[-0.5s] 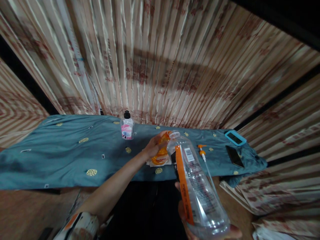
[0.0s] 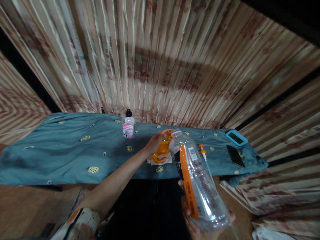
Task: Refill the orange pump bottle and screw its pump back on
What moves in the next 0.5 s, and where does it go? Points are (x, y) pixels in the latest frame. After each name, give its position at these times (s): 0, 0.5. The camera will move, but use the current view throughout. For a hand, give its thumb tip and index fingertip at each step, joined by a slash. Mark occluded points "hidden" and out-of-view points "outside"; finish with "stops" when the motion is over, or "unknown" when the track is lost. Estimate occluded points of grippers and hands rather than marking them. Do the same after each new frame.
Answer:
right hand: (234, 216)/(196, 183) (231, 210)/(197, 191)

